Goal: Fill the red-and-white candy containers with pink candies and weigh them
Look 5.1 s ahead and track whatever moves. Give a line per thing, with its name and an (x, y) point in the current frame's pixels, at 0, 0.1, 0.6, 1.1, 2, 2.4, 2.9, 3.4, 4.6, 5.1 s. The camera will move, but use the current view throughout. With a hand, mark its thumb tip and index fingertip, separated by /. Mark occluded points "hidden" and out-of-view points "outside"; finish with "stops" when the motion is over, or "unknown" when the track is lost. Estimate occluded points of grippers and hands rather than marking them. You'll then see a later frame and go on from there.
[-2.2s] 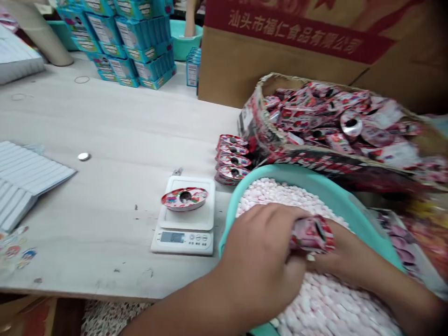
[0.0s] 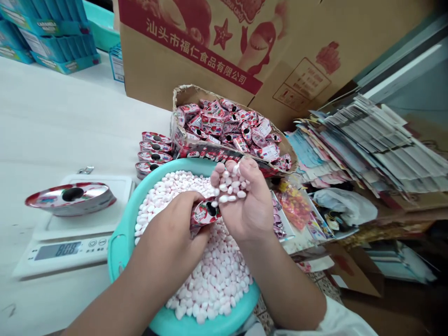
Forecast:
red-and-white candy container: (205, 214) (206, 213) (205, 212) (204, 211) (192, 207) (183, 205) (193, 208) (200, 213) stops
left hand: (205, 221)/(207, 204) (205, 220)/(207, 204) (204, 221)/(207, 205) (204, 219)/(206, 203) (200, 211)/(194, 192) (199, 207)/(183, 178) (192, 218)/(194, 191) (193, 230)/(202, 201) (196, 231)/(200, 198) (197, 231)/(201, 198)
right hand: (242, 160)/(247, 168) (243, 161)/(247, 170) (264, 159)/(254, 186) (279, 158)/(253, 173) (226, 192)/(221, 175) (220, 238)/(206, 216) (217, 197)/(209, 195) (191, 185)/(190, 186) (53, 206)/(50, 200) (65, 199)/(49, 201)

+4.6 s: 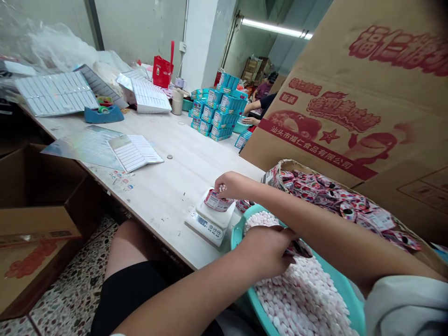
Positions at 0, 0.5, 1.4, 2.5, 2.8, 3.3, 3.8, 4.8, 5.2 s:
red-and-white candy container: (298, 248) (300, 249) (299, 252) (302, 257) (304, 257) (303, 257) (303, 259) (303, 262) (303, 263)
left hand: (293, 259)/(301, 237) (294, 260)/(301, 237) (296, 263)/(300, 240) (291, 259)/(291, 250) (290, 253)/(295, 252) (294, 249)/(305, 239) (292, 251)/(297, 249) (291, 258)/(290, 257) (290, 258)/(291, 256)
right hand: (219, 197)/(217, 194) (224, 196)/(218, 194) (232, 195)/(219, 192) (227, 191)/(220, 193) (227, 196)/(220, 198) (227, 200)/(224, 202) (229, 199)/(225, 203) (228, 183)/(222, 183) (229, 183)/(219, 181)

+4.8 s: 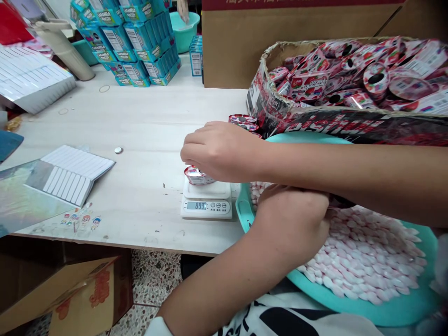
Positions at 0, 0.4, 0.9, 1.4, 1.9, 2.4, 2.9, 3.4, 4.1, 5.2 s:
red-and-white candy container: (341, 202) (339, 202) (343, 199) (344, 195) (347, 198) (341, 197) (342, 200) (343, 201) (350, 204) (323, 201)
red-and-white candy container: (198, 175) (198, 175) (198, 175) (198, 175) (200, 175) (244, 140) (270, 132) (239, 138) (192, 173) (199, 171)
left hand: (323, 205)/(318, 200) (321, 205)/(319, 197) (323, 204)/(323, 191) (332, 210)/(334, 184) (323, 210)/(329, 185) (327, 211)/(330, 189) (327, 211)/(332, 192) (330, 213)/(334, 188) (324, 214)/(338, 190) (309, 210)/(311, 160)
right hand: (193, 157)/(188, 159) (193, 157)/(182, 160) (210, 153)/(200, 155) unknown

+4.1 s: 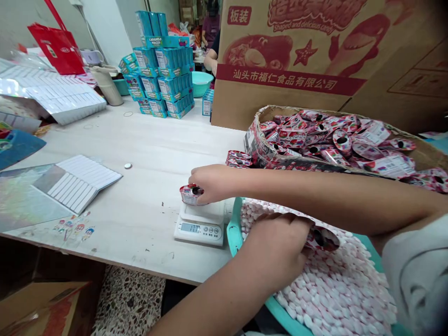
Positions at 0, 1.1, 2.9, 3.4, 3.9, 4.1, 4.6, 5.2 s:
red-and-white candy container: (321, 239) (300, 233) (317, 235) (315, 232) (315, 231) (315, 229) (313, 230) (306, 226)
left hand: (302, 246)/(313, 225) (285, 238)/(284, 196) (302, 237)/(308, 222) (301, 237)/(307, 224) (300, 237)/(307, 223) (296, 235)/(308, 222) (296, 238)/(303, 217) (289, 236)/(322, 229)
right hand: (199, 198)/(199, 192) (308, 225)/(302, 223) unknown

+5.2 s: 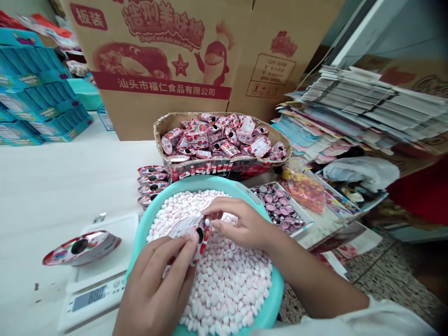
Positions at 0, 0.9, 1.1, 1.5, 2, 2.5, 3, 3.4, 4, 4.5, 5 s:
red-and-white candy container: (192, 237) (189, 235) (198, 235) (207, 221) (208, 217) (207, 215) (205, 214) (207, 215) (210, 224) (135, 193) (151, 194)
red-and-white candy container: (82, 248) (82, 248) (82, 248) (89, 246) (145, 202) (152, 194) (160, 184) (159, 179) (154, 180) stops
left hand: (181, 255)/(197, 238) (177, 252)/(184, 229) (184, 252)/(188, 224) (85, 255)/(91, 235) (149, 209)/(155, 203) (150, 205)/(153, 186) (160, 196)/(161, 176) (161, 190)/(159, 165) (211, 246)/(213, 212) (138, 199)/(136, 189) (141, 190)/(142, 176)
right hand: (208, 225)/(201, 219) (209, 224)/(197, 213) (208, 241)/(188, 218) (214, 226)/(200, 207) (209, 223)/(200, 205) (210, 222)/(201, 203) (209, 221)/(201, 202) (209, 221)/(201, 201) (219, 229)/(203, 208) (220, 204)/(209, 201) (220, 202)/(212, 208)

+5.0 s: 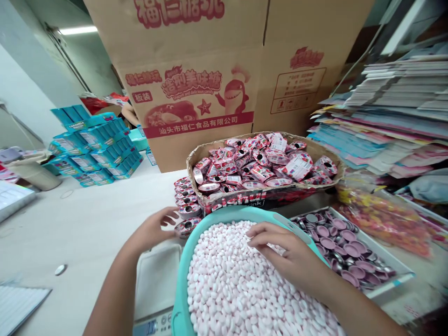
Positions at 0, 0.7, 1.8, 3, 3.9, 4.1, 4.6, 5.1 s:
red-and-white candy container: (188, 227) (188, 227) (188, 227) (190, 225) (151, 270) (148, 273) stops
left hand: (180, 223)/(180, 208) (182, 183)/(180, 182) (188, 197)/(186, 199) (190, 228)/(187, 208) (155, 279)/(145, 264) (140, 281)/(129, 264) (102, 278)/(102, 274) (115, 281)/(116, 275)
right hand: (257, 243)/(249, 250) (255, 243)/(246, 252) (256, 248)/(249, 257) (252, 253)/(251, 261) (255, 283)/(242, 260) (259, 307)/(239, 271) (248, 288)/(250, 285) (244, 280)/(249, 279)

